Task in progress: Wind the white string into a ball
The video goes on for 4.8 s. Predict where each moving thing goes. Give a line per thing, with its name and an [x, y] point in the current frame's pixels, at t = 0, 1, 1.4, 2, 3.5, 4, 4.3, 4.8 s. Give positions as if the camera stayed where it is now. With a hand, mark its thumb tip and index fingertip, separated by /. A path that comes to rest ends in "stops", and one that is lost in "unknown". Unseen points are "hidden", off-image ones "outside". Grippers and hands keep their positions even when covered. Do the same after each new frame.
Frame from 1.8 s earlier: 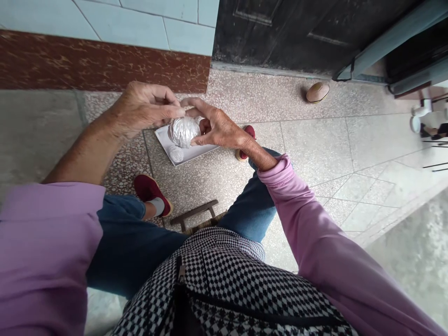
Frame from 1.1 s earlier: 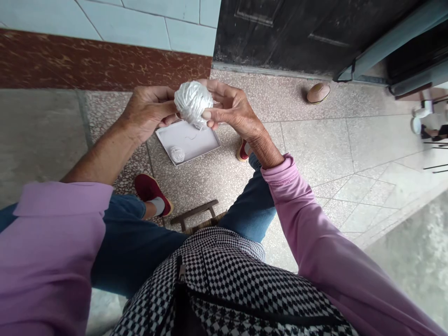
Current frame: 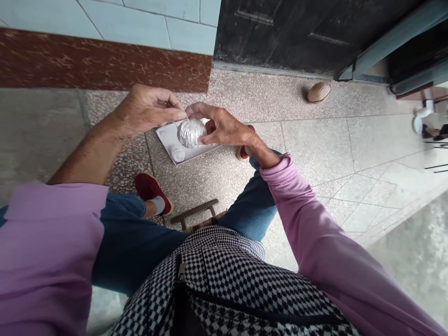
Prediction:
large ball of white string: [191, 133] [188, 110] [192, 101] [200, 91] [190, 112] [204, 94] [197, 124] [189, 123]
left hand: [186, 115]/[178, 114] [182, 85]/[166, 101] [186, 85]/[175, 101] [193, 95]/[190, 104] unknown
right hand: [191, 140]/[181, 121] [178, 130]/[174, 96] [181, 125]/[174, 77] [196, 106]/[189, 70] [183, 119]/[179, 102] [203, 114]/[191, 78] [199, 138]/[181, 113] [185, 135]/[171, 105]

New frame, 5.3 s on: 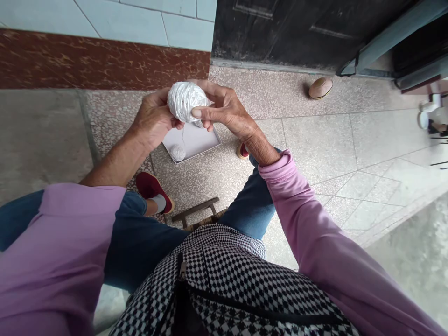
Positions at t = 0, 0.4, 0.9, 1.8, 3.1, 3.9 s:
large ball of white string: [188, 102] [192, 89] [199, 78] [187, 127] [184, 106] [186, 123]
left hand: [193, 103]/[184, 104] [200, 109]/[192, 115] [198, 115]/[196, 123] [185, 113]/[175, 107] [175, 91]/[158, 101] [186, 100]/[175, 105]
right hand: [179, 111]/[177, 82] [185, 107]/[176, 65] [186, 113]/[174, 50] [183, 139]/[176, 105] [176, 123]/[170, 86] [189, 137]/[170, 103]

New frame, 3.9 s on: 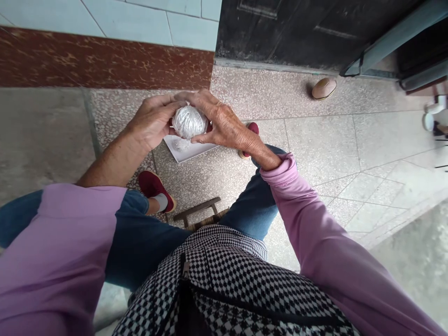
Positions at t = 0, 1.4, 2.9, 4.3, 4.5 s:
large ball of white string: [190, 122] [192, 91] [206, 85] [200, 87] [205, 79]
left hand: [189, 99]/[179, 104] [203, 100]/[187, 106] [197, 115]/[192, 122] [199, 101]/[181, 108] [203, 117]/[194, 122]
right hand: [193, 137]/[174, 102] [196, 112]/[189, 74] [200, 106]/[191, 63] [193, 110]/[172, 67] [199, 107]/[187, 57]

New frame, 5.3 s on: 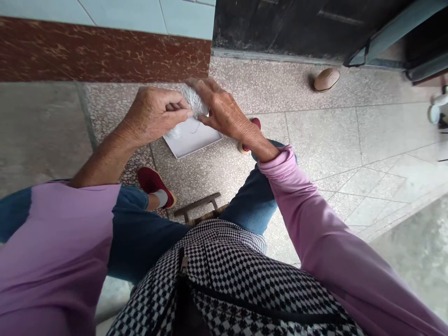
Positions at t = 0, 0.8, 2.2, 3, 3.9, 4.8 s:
large ball of white string: [195, 101] [184, 102] [186, 105] [197, 103] [186, 115] [198, 98]
left hand: [186, 114]/[186, 116] [186, 89]/[174, 91] [187, 87]/[168, 92] [190, 119]/[189, 119] [184, 92]/[169, 93] [189, 113]/[190, 116]
right hand: [198, 120]/[179, 92] [180, 121]/[163, 85] [192, 126]/[164, 78] [194, 121]/[184, 88] [192, 132]/[165, 87] [204, 114]/[188, 79]

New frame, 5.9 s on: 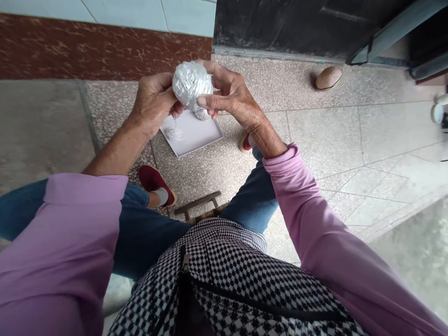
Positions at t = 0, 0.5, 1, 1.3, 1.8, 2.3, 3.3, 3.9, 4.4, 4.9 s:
large ball of white string: [193, 85] [204, 81] [195, 117] [191, 120] [198, 75] [196, 106] [198, 123] [192, 111] [198, 85] [182, 100]
left hand: [195, 90]/[181, 98] [194, 111]/[193, 115] [197, 105]/[181, 103] [191, 99]/[176, 98] [204, 105]/[194, 91] [195, 109]/[182, 118] [175, 96]/[176, 98] unknown
right hand: [194, 104]/[181, 65] [202, 104]/[192, 63] [199, 131]/[184, 111] [195, 134]/[177, 104] [194, 97]/[188, 52] [202, 124]/[177, 91] [201, 133]/[186, 120] [200, 133]/[164, 100] [203, 107]/[177, 65] [197, 112]/[188, 96]

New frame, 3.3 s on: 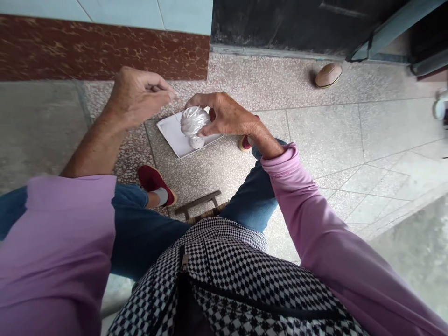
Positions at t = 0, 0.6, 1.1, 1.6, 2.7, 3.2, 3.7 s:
large ball of white string: [195, 122] [189, 110] [195, 83] [179, 98] [178, 96] [166, 82] [189, 106]
right hand: [199, 133]/[183, 119] [198, 132]/[161, 99] [199, 105]/[173, 63] [194, 111]/[185, 94] [185, 71]/[193, 91] [157, 119]/[178, 129] [185, 60]/[205, 93]

